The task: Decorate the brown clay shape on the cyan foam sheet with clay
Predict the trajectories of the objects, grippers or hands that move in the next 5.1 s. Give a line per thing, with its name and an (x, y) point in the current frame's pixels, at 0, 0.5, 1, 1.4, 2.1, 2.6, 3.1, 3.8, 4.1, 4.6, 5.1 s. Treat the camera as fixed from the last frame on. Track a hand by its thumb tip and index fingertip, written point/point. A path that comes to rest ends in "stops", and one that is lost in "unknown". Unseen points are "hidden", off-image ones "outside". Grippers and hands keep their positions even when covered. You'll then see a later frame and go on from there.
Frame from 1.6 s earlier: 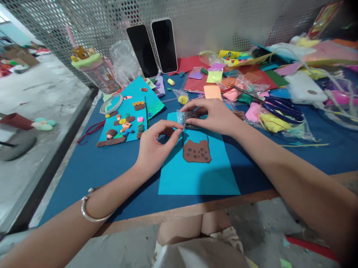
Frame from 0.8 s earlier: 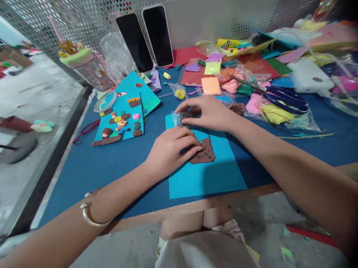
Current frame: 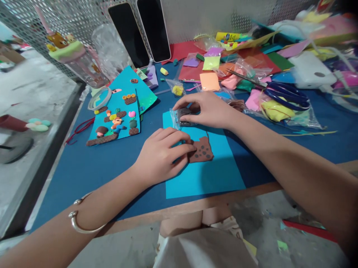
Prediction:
small plastic bag of black clay: (181, 116) (180, 116) (180, 116) (181, 116) (181, 116) (181, 114) (177, 113) (173, 118) (177, 111) stops
left hand: (188, 151)/(196, 150) (189, 151)/(194, 149) (186, 150)/(192, 148) (189, 152)/(192, 151) (189, 153)/(196, 149) (179, 137)/(188, 136) (169, 121)/(168, 119) (168, 122)/(168, 124) (163, 116)/(161, 119) (164, 114)/(165, 128) (176, 124)/(175, 125)
right hand: (183, 119)/(173, 112) (183, 119)/(174, 112) (183, 119)/(174, 112) (182, 119)/(174, 112) (182, 120)/(174, 112) (181, 120)/(173, 113) (178, 118)/(170, 109) (176, 123)/(167, 116) (179, 116)/(172, 107) stops

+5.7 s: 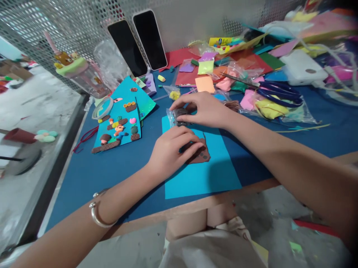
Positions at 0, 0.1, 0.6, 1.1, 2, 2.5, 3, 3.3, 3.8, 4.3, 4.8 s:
left hand: (202, 144)/(202, 145) (205, 145)/(205, 145) (207, 150)/(209, 144) (204, 144)/(207, 141) (201, 148)/(207, 144) (207, 148)/(209, 144) (204, 147)/(210, 143) (200, 148)/(206, 148) (200, 150)/(205, 149) (195, 147)/(201, 147) (199, 152)/(201, 151)

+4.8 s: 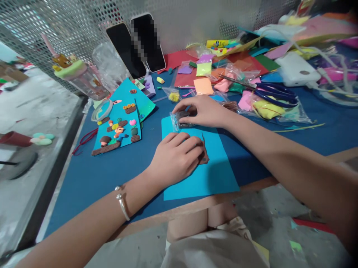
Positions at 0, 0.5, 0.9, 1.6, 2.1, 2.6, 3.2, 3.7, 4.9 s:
small plastic bag of black clay: (181, 119) (190, 101) (172, 109) (174, 123) (174, 124) (174, 128) (190, 100) (190, 100) hidden
small plastic bag of yellow clay: (173, 95) (173, 95) (173, 95) (173, 95) (173, 95) (173, 95) (171, 95) (173, 102) (176, 108)
left hand: (199, 153)/(201, 151) (194, 151)/(203, 151) (165, 120)/(160, 115) (165, 121)/(165, 122) (165, 121)/(164, 125) (163, 121)/(164, 128) (173, 93)/(164, 80) (173, 95)/(163, 78) (172, 112)/(174, 112)
right hand: (181, 122)/(173, 114) (192, 104)/(180, 96) (174, 116)/(163, 101) (167, 115)/(168, 118) (166, 115)/(168, 116) (163, 119)/(165, 120) (191, 86)/(190, 76) (181, 87)/(177, 87) (174, 116)/(172, 111)

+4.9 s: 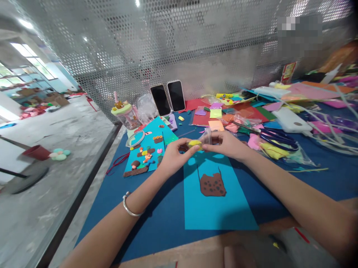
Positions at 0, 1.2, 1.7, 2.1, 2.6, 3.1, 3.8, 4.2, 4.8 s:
small plastic bag of yellow clay: (199, 141) (200, 143) (197, 141) (190, 142) (192, 139) (190, 141) (187, 142) (187, 140) (194, 144)
left hand: (199, 146)/(199, 146) (201, 147)/(200, 155) (201, 146)/(196, 154) (198, 145)/(194, 153) (199, 143)/(194, 150) (196, 147)/(194, 153) (194, 146)/(191, 156) (193, 143)/(193, 150) (194, 142)/(188, 138)
right hand: (201, 149)/(197, 145) (198, 145)/(200, 144) (200, 144)/(205, 146) (203, 141)/(204, 144) (194, 150)/(196, 149) (196, 150)/(198, 152) (198, 147)/(193, 146) (198, 145)/(189, 140) (199, 144)/(194, 140)

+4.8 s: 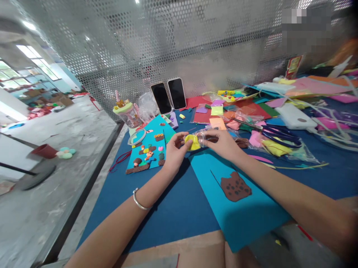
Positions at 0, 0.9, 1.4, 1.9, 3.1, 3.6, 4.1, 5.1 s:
small plastic bag of yellow clay: (194, 141) (193, 144) (193, 142) (192, 145) (181, 137) (187, 143) stops
small piece of yellow clay: hidden hidden hidden hidden (206, 132) (209, 141) (218, 126) (216, 153)
left hand: (194, 140)/(188, 135) (194, 140)/(189, 138) (190, 135)/(185, 134) (190, 140)/(188, 139) (172, 132)/(171, 132) (180, 136)/(180, 135) (191, 148)/(194, 141) (203, 166)/(210, 160)
right hand: (199, 141)/(194, 138) (196, 147)/(194, 144) (199, 141)/(200, 142) (195, 147)/(191, 143) (210, 129)/(208, 130) (199, 143)/(197, 143) (212, 121)/(218, 130) (215, 158)/(209, 148)

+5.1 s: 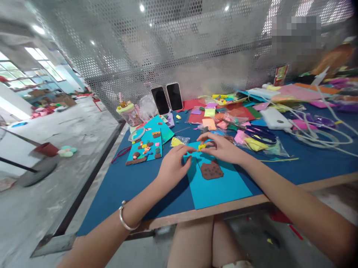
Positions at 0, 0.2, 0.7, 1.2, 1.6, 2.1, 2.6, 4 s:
small piece of yellow clay: (202, 147) (201, 150) (206, 152) (207, 152) (207, 151) (205, 161) stops
left hand: (190, 157)/(197, 152) (199, 155)/(199, 148) (208, 153)/(205, 153) (213, 155)/(207, 155) (212, 156)/(206, 152) (207, 158)/(206, 161) (205, 161)/(205, 162) (207, 175)/(207, 163)
right hand: (201, 151)/(197, 143) (201, 154)/(199, 144) (206, 152)/(205, 151) (207, 154)/(206, 153) (208, 156)/(205, 151) (208, 161)/(208, 160) (208, 163)/(211, 162) (209, 159)/(211, 161)

